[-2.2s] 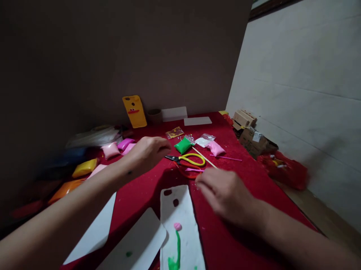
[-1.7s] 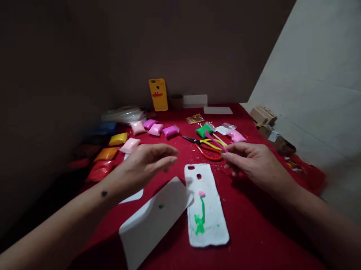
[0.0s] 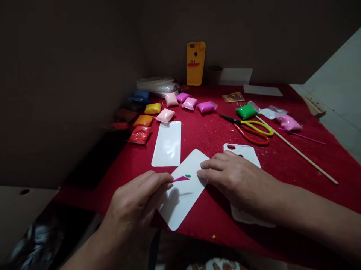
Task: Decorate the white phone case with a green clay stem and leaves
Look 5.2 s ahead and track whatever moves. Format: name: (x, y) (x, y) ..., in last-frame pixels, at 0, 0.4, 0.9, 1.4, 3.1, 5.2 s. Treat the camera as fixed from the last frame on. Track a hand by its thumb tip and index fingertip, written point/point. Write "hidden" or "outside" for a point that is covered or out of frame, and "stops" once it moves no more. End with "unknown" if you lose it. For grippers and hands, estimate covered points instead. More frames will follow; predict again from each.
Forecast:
pink plastic sculpting tool: (174, 181) (176, 179) (175, 180) (180, 180) stops
left hand: (169, 187)/(174, 185) (169, 187)/(177, 180) (168, 185)/(173, 183) (168, 195)/(179, 180) (166, 195)/(179, 176) (164, 198)/(180, 179)
right hand: (217, 186)/(204, 183) (219, 189)/(202, 183) (212, 187)/(202, 182) (208, 182)/(200, 181) stops

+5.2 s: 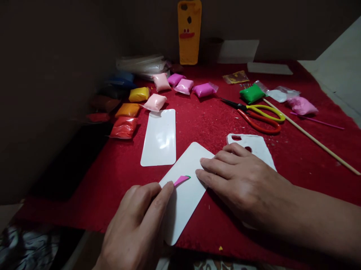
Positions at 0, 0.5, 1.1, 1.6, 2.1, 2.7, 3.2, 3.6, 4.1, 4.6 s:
pink plastic sculpting tool: (177, 183) (178, 184) (179, 184) (180, 185) (178, 184) (182, 184) (182, 184) (182, 184) (179, 183) (169, 179)
left hand: (157, 206)/(177, 182) (160, 210)/(175, 186) (161, 212)/(177, 185) (169, 218)/(178, 188) (160, 212)/(177, 186) (172, 217)/(182, 190) unknown

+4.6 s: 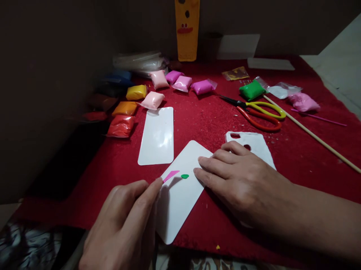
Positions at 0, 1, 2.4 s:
pink plastic sculpting tool: (166, 178) (175, 185) (174, 183)
left hand: (148, 200)/(161, 181) (159, 213)/(174, 189) (162, 211)/(174, 190)

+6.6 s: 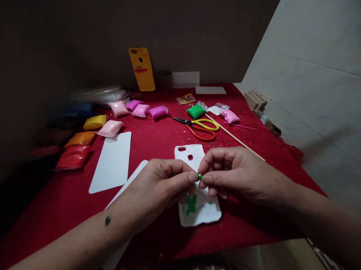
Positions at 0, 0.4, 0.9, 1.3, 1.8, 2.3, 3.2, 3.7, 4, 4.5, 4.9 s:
small green clay leaf: (200, 177) (197, 170) (197, 169) (198, 170) (198, 169) (197, 168) (198, 168) (197, 165) (197, 167) stops
left hand: (199, 175)/(195, 192) (198, 169)/(194, 184) (199, 172)/(199, 175) (200, 171)/(197, 180) (196, 168)/(196, 179) (196, 167)/(194, 181) (199, 166)/(198, 181) (195, 163)/(194, 178) (197, 165)/(195, 182) stops
right hand: (199, 181)/(201, 178) (196, 176)/(194, 173) (199, 172)/(200, 174) (199, 175)/(200, 175) (199, 168)/(199, 171) (198, 171)/(197, 174) (199, 166)/(200, 172) (198, 161)/(200, 173) (196, 168)/(201, 174) stops

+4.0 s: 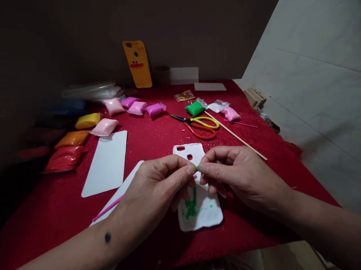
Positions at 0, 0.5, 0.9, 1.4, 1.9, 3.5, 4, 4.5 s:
small green clay leaf: (197, 169) (199, 170) (198, 170) (198, 172) (203, 180) (198, 185) stops
left hand: (197, 167)/(196, 184) (200, 168)/(197, 183) (199, 167)/(195, 184) (199, 168)/(197, 183) (188, 167)/(187, 180) unknown
right hand: (196, 170)/(202, 176) (196, 168)/(204, 176) (196, 169)/(201, 178) (199, 172)/(202, 178) (204, 177)/(205, 186) (198, 182)/(202, 192) (200, 183)/(203, 193) (202, 184)/(204, 189)

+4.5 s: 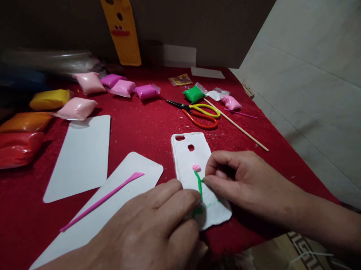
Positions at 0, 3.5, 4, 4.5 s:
right hand: (207, 177)/(210, 184) (213, 200)/(203, 179) (222, 190)/(212, 176) (222, 146)/(219, 153)

